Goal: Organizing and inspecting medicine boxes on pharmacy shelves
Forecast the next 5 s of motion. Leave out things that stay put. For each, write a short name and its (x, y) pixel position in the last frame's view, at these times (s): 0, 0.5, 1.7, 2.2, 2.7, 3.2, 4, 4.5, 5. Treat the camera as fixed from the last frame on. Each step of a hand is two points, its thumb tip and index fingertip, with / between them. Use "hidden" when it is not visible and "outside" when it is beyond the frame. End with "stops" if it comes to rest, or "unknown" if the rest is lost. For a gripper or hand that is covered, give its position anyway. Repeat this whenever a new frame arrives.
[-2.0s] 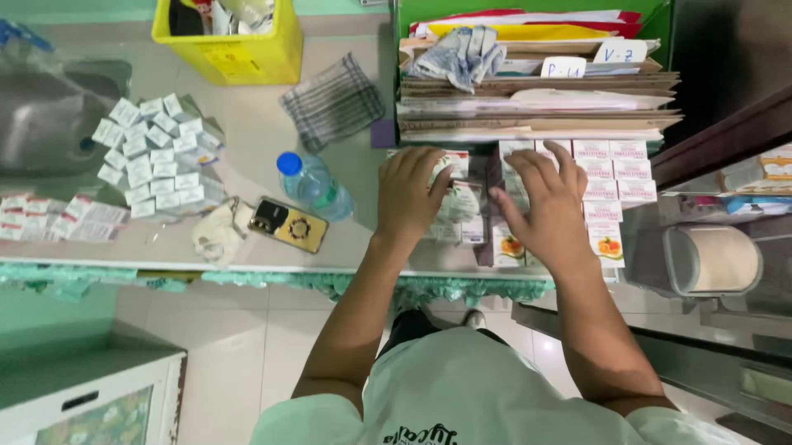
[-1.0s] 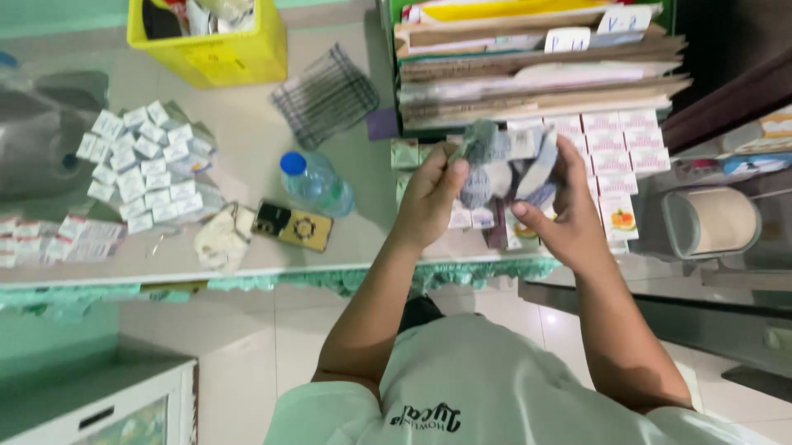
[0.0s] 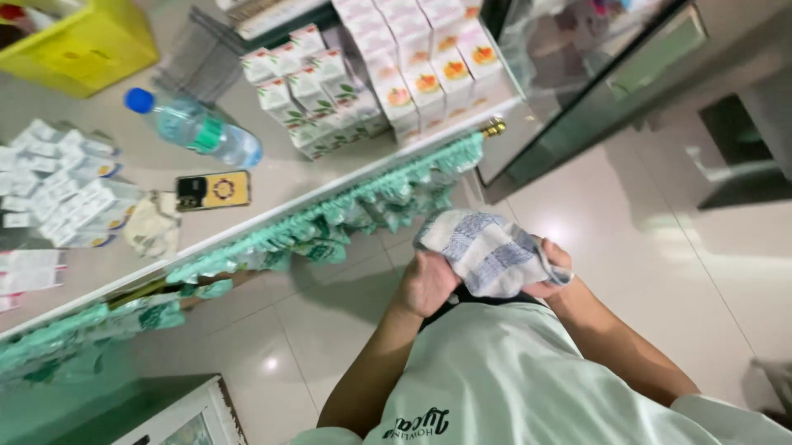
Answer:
blue and white striped cloth: (488, 253) (541, 251) (607, 324) (642, 234) (777, 36) outside outside outside outside
left hand: (416, 232)/(448, 246) (515, 259)/(498, 260) (550, 291)/(562, 274) (590, 185)/(583, 204) (703, 74)/(707, 26) (707, 50)/(701, 29) outside outside outside
right hand: (549, 239)/(509, 242) (559, 263)/(573, 227) (649, 324)/(656, 339) (697, 216)/(712, 215) outside/(772, 31) outside outside outside outside

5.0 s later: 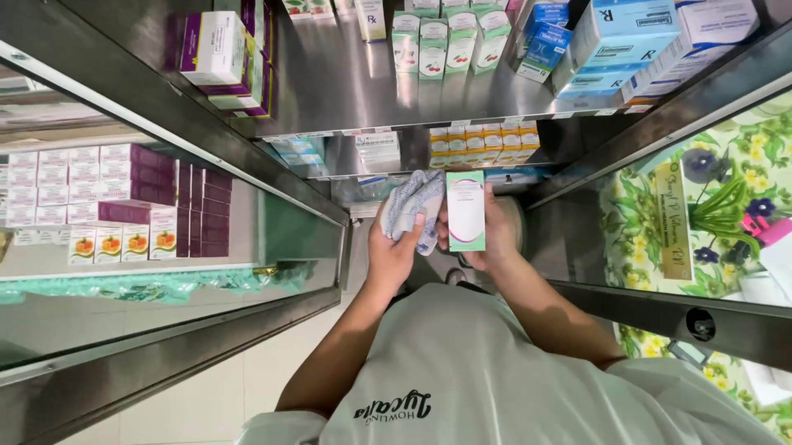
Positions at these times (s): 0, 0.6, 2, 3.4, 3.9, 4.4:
blue and white striped cloth: (413, 208) (464, 225) (471, 207) (476, 247) (478, 255) (459, 250)
green and white cherry medicine box: (465, 211) (462, 196) (469, 230) (470, 201) stops
left hand: (421, 216)/(409, 194) (447, 228)/(468, 211) (453, 209)/(474, 191) (462, 245)/(481, 231) (464, 253)/(483, 241) (446, 246)/(460, 234)
right hand: (488, 188)/(447, 207) (482, 180)/(454, 182) (491, 185)/(464, 179) (488, 188)/(461, 192) (491, 186)/(460, 167) (494, 187)/(452, 182)

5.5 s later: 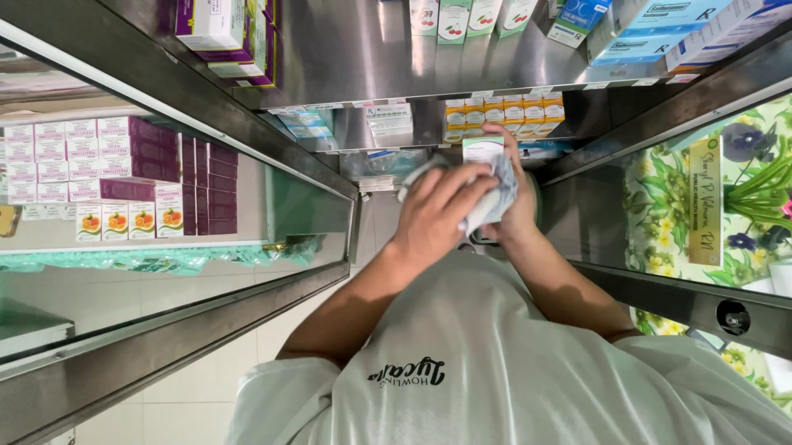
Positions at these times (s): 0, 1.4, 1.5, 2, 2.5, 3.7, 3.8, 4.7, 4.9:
blue and white striped cloth: (490, 198) (497, 185) (500, 219) (498, 192) (492, 242) (526, 179) (529, 189) (527, 204) (517, 204)
green and white cherry medicine box: (484, 161) (490, 181) (494, 165) (489, 178) (502, 171) (512, 210) (517, 198) (513, 159) (503, 223)
left hand: (479, 194)/(495, 178) (485, 184)/(503, 167) (492, 214)/(508, 198) (489, 187)/(506, 172) (478, 245)/(505, 222) (513, 174)/(534, 158) (520, 185)/(542, 169) (515, 199)/(535, 185) (503, 194)/(523, 181)
right hand: (512, 154)/(491, 131) (516, 151)/(497, 132) (516, 150)/(496, 130) (512, 152)/(491, 133) (542, 150)/(474, 154) (537, 158)/(493, 147) (543, 158)/(496, 145) (536, 142)/(501, 155) (541, 157)/(509, 155)

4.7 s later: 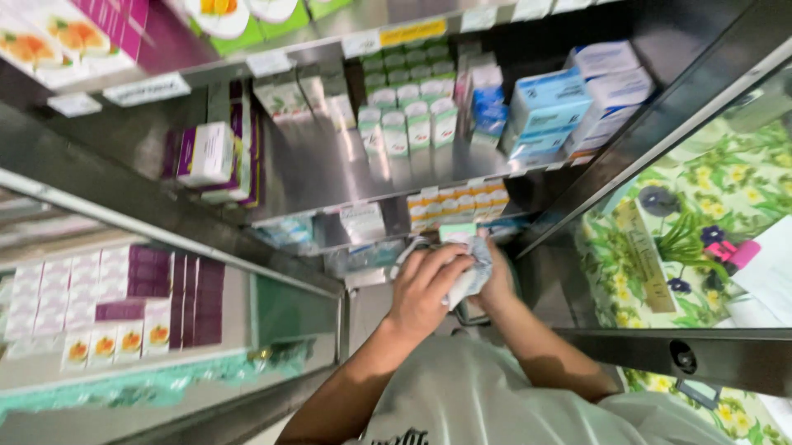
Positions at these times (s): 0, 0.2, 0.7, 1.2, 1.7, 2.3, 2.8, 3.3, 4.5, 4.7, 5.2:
blue and white striped cloth: (468, 274) (462, 276) (474, 257) (567, 180) outside (625, 124) (467, 218) (382, 244) (384, 147) (384, 158) (389, 245)
green and white cherry medicine box: (458, 241) (460, 295) (513, 246) (619, 152) outside outside hidden hidden hidden hidden hidden
green and white cherry medicine box: (395, 133) (395, 133) (395, 133) (395, 133) (395, 133) (395, 133) (395, 133) (395, 133) (381, 116) (383, 127) (401, 220)
left hand: (458, 271)/(471, 259) (449, 269)/(462, 257) (500, 281)/(480, 228) (587, 198)/(578, 134) outside (638, 135)/(655, 50) (471, 222)/(461, 197) (388, 245)/(372, 229) (394, 147)/(376, 125) (385, 156)/(375, 135) (395, 239)/(389, 220)
right hand: (474, 226)/(450, 239) (481, 238)/(457, 238) (539, 243)/(514, 220) (578, 202)/(657, 165) outside (733, 28)/outside (546, 163)/(546, 155) (454, 233)/(454, 214) (393, 149)/(406, 123) (396, 156)/(402, 134) (417, 240)/(418, 214)

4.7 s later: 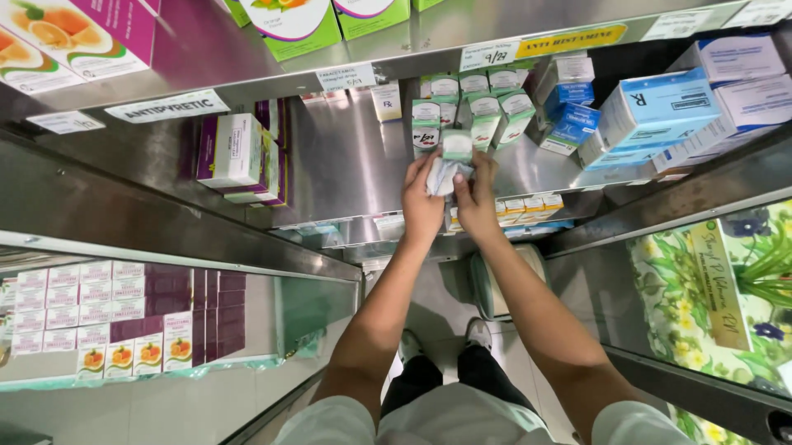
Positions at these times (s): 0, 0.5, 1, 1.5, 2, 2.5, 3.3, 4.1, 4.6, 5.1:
blue and white striped cloth: (445, 178) (458, 294) (490, 340) (506, 370) (500, 374) (518, 382) (530, 321) (534, 396) (525, 379) (519, 429)
green and white cherry medicine box: (457, 147) (484, 275) (494, 328) (506, 355) (502, 355) (516, 345) (517, 367) (523, 350) (523, 346) (530, 364)
left hand: (446, 175)/(437, 150) (464, 285)/(459, 264) (510, 357)/(485, 317) (496, 377)/(506, 356) (496, 377)/(505, 360) (513, 383)/(523, 367) (489, 323)/(523, 315) (503, 387)/(535, 376) (500, 371)/(530, 362) (482, 414)/(522, 411)
right hand: (460, 176)/(470, 149) (489, 286)/(487, 250) (499, 305)/(487, 297) (520, 313)/(488, 282) (514, 306)/(483, 271) (530, 299)/(506, 260) (523, 302)/(505, 263) (543, 304)/(521, 278) (547, 304)/(522, 278) (545, 313)/(492, 293)

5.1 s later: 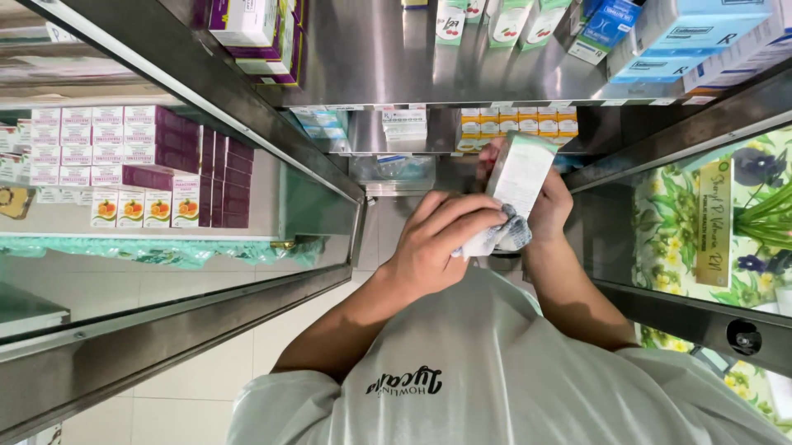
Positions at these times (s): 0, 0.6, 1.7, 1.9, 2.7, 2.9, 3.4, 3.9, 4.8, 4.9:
blue and white striped cloth: (497, 235) (524, 167) (527, 159) (517, 226) (510, 207) (521, 188) (518, 181) (513, 244) (532, 239) (523, 247)
green and white cherry medicine box: (520, 177) (507, 194) (507, 187) (511, 164) (508, 175) (509, 203) (504, 208) (514, 182) (528, 182) (527, 184)
left hand: (466, 224)/(504, 217) (484, 174)/(523, 160) (496, 163)/(526, 142) (510, 219)/(526, 204) (500, 200)/(520, 183) (507, 185)/(528, 167) (509, 167)/(531, 153) (508, 230)/(526, 224) (512, 235)/(540, 222) (506, 240)/(536, 227)
right hand: (545, 156)/(495, 140) (535, 152)/(492, 154) (530, 146)/(490, 152) (535, 141)/(491, 151) (532, 148)/(503, 159) (535, 151)/(507, 158) (530, 159)/(503, 166) (571, 179)/(508, 148) (554, 160)/(512, 162) (556, 163)/(511, 168)

